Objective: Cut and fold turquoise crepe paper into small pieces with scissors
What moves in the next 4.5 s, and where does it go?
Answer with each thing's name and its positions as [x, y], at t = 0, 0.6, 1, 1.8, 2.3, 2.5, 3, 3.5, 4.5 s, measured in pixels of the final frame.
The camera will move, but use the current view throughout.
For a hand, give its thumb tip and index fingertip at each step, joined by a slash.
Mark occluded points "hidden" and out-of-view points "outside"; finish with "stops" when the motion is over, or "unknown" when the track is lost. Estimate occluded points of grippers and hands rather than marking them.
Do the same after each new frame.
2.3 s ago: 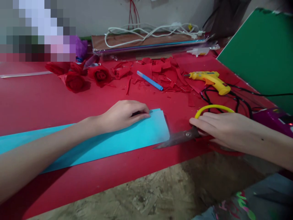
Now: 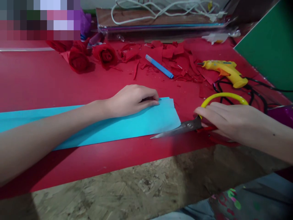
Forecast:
scissors with yellow and red handles: [196, 124] [195, 124] [193, 126] [189, 127] [185, 128] [186, 128] [183, 128] [182, 129] [176, 130]
right hand: [210, 118]/[196, 112] [203, 121]/[195, 112] [201, 123]/[193, 113] [191, 137]/[189, 113] [194, 136]/[186, 114] [195, 134]/[187, 114] [185, 139]/[183, 112] [188, 135]/[182, 114] [179, 141]/[177, 113]

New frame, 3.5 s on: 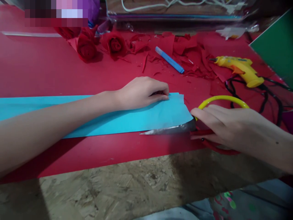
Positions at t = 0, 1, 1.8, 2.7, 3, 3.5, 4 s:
scissors with yellow and red handles: [192, 126] [186, 127] [179, 128] [188, 125] [202, 123] [198, 121] [199, 122]
layered turquoise crepe paper strip: [102, 120] [99, 122] [99, 123] [104, 124] [119, 126] [122, 127] [124, 127]
left hand: [166, 97]/[164, 99] [166, 98]/[164, 100] [167, 98]/[165, 99] [175, 94]/[174, 96] [187, 91]/[185, 92] stops
right hand: [199, 132]/[193, 111] [188, 138]/[187, 109] [189, 131]/[181, 111] [192, 139]/[190, 108] [208, 134]/[202, 110] [203, 132]/[197, 109] [203, 133]/[199, 111]

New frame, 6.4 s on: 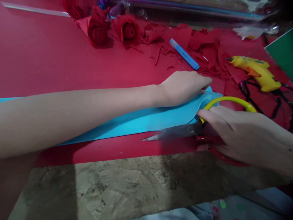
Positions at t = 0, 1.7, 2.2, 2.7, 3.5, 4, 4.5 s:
scissors with yellow and red handles: [198, 130] hidden [215, 146] [214, 141] [221, 134] [192, 133] [182, 126]
layered turquoise crepe paper strip: [128, 123] [126, 124] [128, 120] [126, 111] [127, 109] [129, 112] [127, 113]
left hand: [204, 89]/[199, 92] [202, 88]/[203, 91] [215, 82]/[204, 86] [187, 84]/[182, 89] [188, 81]/[181, 86] [183, 88]/[182, 90] [181, 89]/[180, 90]

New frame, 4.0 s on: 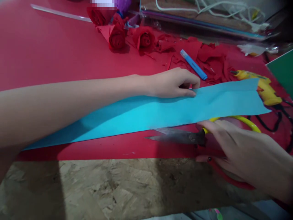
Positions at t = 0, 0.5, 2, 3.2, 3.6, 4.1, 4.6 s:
scissors with yellow and red handles: [201, 138] [191, 131] [166, 135] [143, 137] [133, 138] [130, 138] [120, 139]
right hand: [203, 154]/[201, 124] [196, 144]/[193, 120] [169, 148]/[170, 121] [142, 154]/[150, 125] [127, 160]/[139, 123] [127, 156]/[138, 124] [118, 152]/[129, 123]

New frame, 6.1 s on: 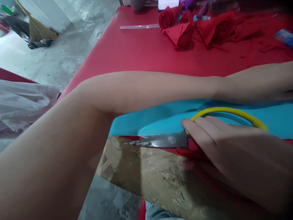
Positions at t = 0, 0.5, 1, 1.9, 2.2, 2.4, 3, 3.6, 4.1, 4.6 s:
scissors with yellow and red handles: [183, 141] [178, 140] [168, 138] [170, 142] [177, 144] [177, 143] [177, 143] [161, 142] [166, 146] [282, 52]
layered turquoise crepe paper strip: hidden hidden [204, 117] [196, 113] [192, 112] [190, 111] [185, 112] [182, 109] [181, 110] [185, 114]
right hand: [200, 144]/[186, 125] [198, 143]/[181, 128] [172, 150]/[167, 119] [167, 158]/[174, 124] [179, 165]/[185, 126] [176, 162]/[182, 124] [176, 162]/[183, 126] [165, 155]/[168, 123] [171, 164]/[174, 129] [277, 72]/[273, 52]

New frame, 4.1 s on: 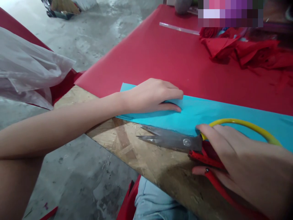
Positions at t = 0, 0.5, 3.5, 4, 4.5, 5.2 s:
scissors with yellow and red handles: [197, 144] outside outside stops
layered turquoise crepe paper strip: [215, 115] [217, 120] [227, 84] stops
single turquoise crepe paper strip: hidden hidden [271, 109] outside hidden hidden
left hand: [180, 112]/[175, 106] [182, 105]/[175, 103] unknown
right hand: [196, 163]/[202, 131] outside unknown

